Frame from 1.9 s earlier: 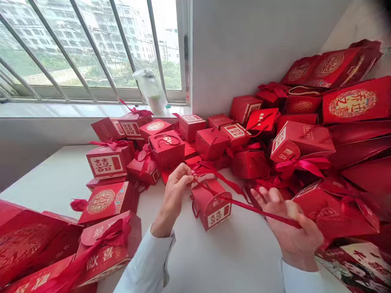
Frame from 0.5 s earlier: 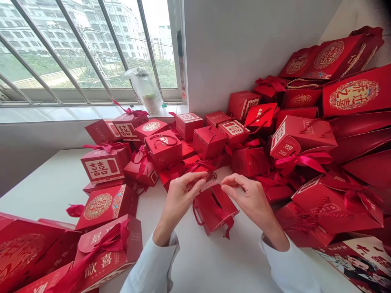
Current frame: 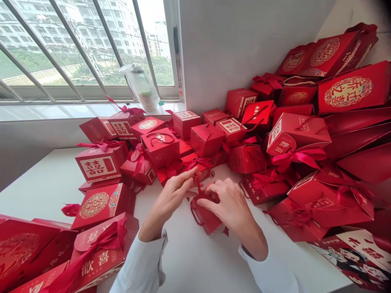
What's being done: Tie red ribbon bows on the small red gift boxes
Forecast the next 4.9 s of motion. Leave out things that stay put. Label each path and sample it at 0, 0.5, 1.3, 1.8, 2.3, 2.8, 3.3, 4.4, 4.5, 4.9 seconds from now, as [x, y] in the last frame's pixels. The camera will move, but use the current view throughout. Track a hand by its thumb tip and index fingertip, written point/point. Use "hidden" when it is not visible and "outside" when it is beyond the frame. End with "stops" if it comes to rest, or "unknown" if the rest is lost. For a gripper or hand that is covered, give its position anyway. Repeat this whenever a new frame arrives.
small red gift box with cord handle: [209, 212] [210, 212] [210, 211] [211, 212] [214, 209] [218, 209] [216, 210] [216, 218] [214, 219] [211, 221]
red satin ribbon: [202, 190] [208, 190] [209, 189] [214, 192] [225, 219] [235, 216] [227, 212] [218, 193] [219, 193] [212, 196]
left hand: [199, 178]/[201, 167] [198, 183]/[197, 193] [203, 181]/[191, 192] [206, 177]/[207, 180] [215, 184]/[216, 179] [239, 241]/[222, 191] [219, 206]/[217, 185] [214, 217]/[215, 197] [206, 207]/[214, 193] [205, 203]/[207, 192]
right hand: [198, 199]/[204, 200] [213, 188]/[217, 204] [216, 189]/[225, 200] [219, 187]/[228, 201] [230, 225]/[231, 233] [236, 222]/[239, 231] [234, 218]/[232, 227] [232, 195]/[229, 193] [232, 193]/[229, 192] [217, 194]/[215, 202]

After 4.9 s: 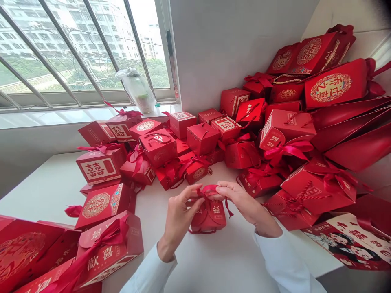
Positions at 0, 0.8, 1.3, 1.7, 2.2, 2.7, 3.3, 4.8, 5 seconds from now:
red satin ribbon: [209, 190] [216, 192] [198, 191] [192, 196] [202, 194] [203, 194] [204, 194] [201, 194] [194, 193]
left hand: [203, 197]/[205, 187] [210, 199]/[209, 200] [209, 197]/[205, 204] [208, 197]/[207, 201] [205, 192]/[205, 200] unknown
right hand: [213, 188]/[212, 195] [223, 181]/[216, 187] [188, 185]/[191, 195] [212, 189]/[203, 187] [220, 177]/[216, 181] [284, 178]/[282, 170] [219, 183]/[213, 185] [209, 194]/[210, 199] [211, 202]/[210, 210]

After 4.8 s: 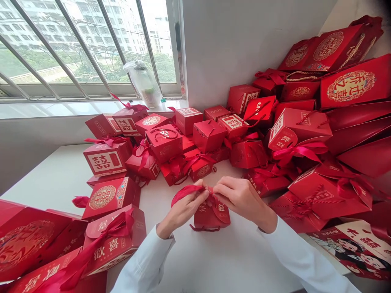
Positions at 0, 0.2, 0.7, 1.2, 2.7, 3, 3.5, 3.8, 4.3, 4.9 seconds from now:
left hand: [210, 189]/[207, 199] [210, 189]/[208, 198] [214, 202]/[209, 198] [207, 189]/[209, 190] [206, 187]/[209, 191] [204, 189]/[209, 191] [205, 187]/[209, 191] [206, 188]/[209, 191] [211, 191]/[211, 196] [208, 202]/[214, 203]
right hand: [215, 191]/[216, 197] [217, 200]/[214, 207] [220, 204]/[215, 205] [215, 188]/[207, 187] [219, 177]/[215, 180] [234, 165]/[228, 165] [225, 169]/[217, 163] [248, 174]/[236, 169] [213, 186]/[215, 191] [221, 188]/[220, 187]

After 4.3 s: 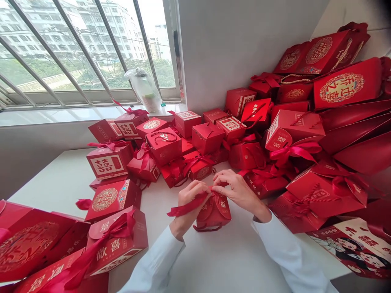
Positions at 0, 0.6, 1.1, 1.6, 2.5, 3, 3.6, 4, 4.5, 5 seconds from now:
small red gift box with cord handle: [213, 210] [212, 208] [211, 208] [211, 208] [211, 208] [211, 190] [205, 189] stops
red satin ribbon: [210, 193] [210, 197] [208, 200] [208, 201] [210, 201] [208, 184] [204, 183] stops
left hand: [209, 192]/[210, 196] [207, 202]/[213, 203] [201, 203]/[202, 205] [199, 202]/[198, 207] [197, 229]/[194, 191] [207, 210]/[197, 173] [193, 229]/[189, 219] [199, 183]/[190, 190] [195, 185]/[187, 188] [192, 183]/[186, 188]
right hand: [212, 187]/[213, 192] [219, 189]/[219, 188] [223, 193]/[221, 184] [227, 192]/[227, 183] [229, 226]/[229, 186] [219, 205]/[216, 170] [213, 174]/[213, 169] [211, 176]/[211, 167] stops

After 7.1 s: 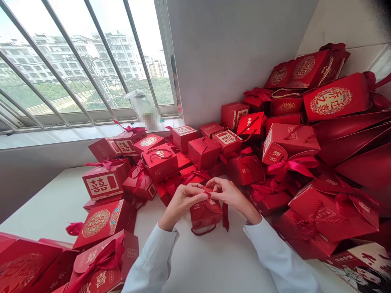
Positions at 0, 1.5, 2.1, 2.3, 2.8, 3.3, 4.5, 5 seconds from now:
red satin ribbon: [208, 194] [201, 192] [207, 190] [200, 180] [211, 201] [207, 194] [207, 195] [203, 195]
left hand: [208, 195]/[211, 199] [201, 195]/[202, 184] [208, 198]/[198, 176] [213, 203]/[202, 176] [206, 200]/[207, 187] [209, 201]/[203, 180] [204, 199]/[207, 190] [195, 193]/[199, 180]
right hand: [208, 195]/[206, 189] [199, 195]/[194, 186] [217, 172]/[216, 164] [198, 175]/[200, 165] [220, 211]/[216, 196] [210, 192]/[215, 195] [210, 197]/[209, 198] [209, 194]/[207, 197]

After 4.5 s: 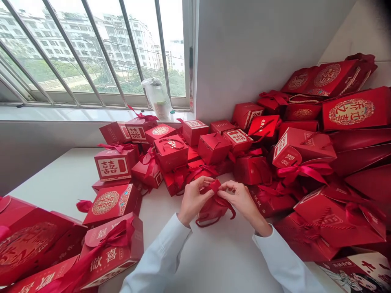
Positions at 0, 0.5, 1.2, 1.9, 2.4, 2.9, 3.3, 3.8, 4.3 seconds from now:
left hand: [212, 191]/[216, 183] [204, 185]/[209, 173] [207, 188]/[213, 174] [207, 193]/[209, 175] [206, 192]/[205, 173] [205, 192]/[201, 173] [205, 190]/[200, 176] [199, 191]/[202, 183] [216, 190]/[219, 191]
right hand: [217, 191]/[216, 192] [217, 188]/[214, 190] [215, 187]/[214, 191] [214, 189]/[213, 193] [214, 182]/[213, 184] [215, 184]/[218, 188] [218, 184]/[222, 188] [225, 189]/[227, 192] [219, 189]/[222, 192]

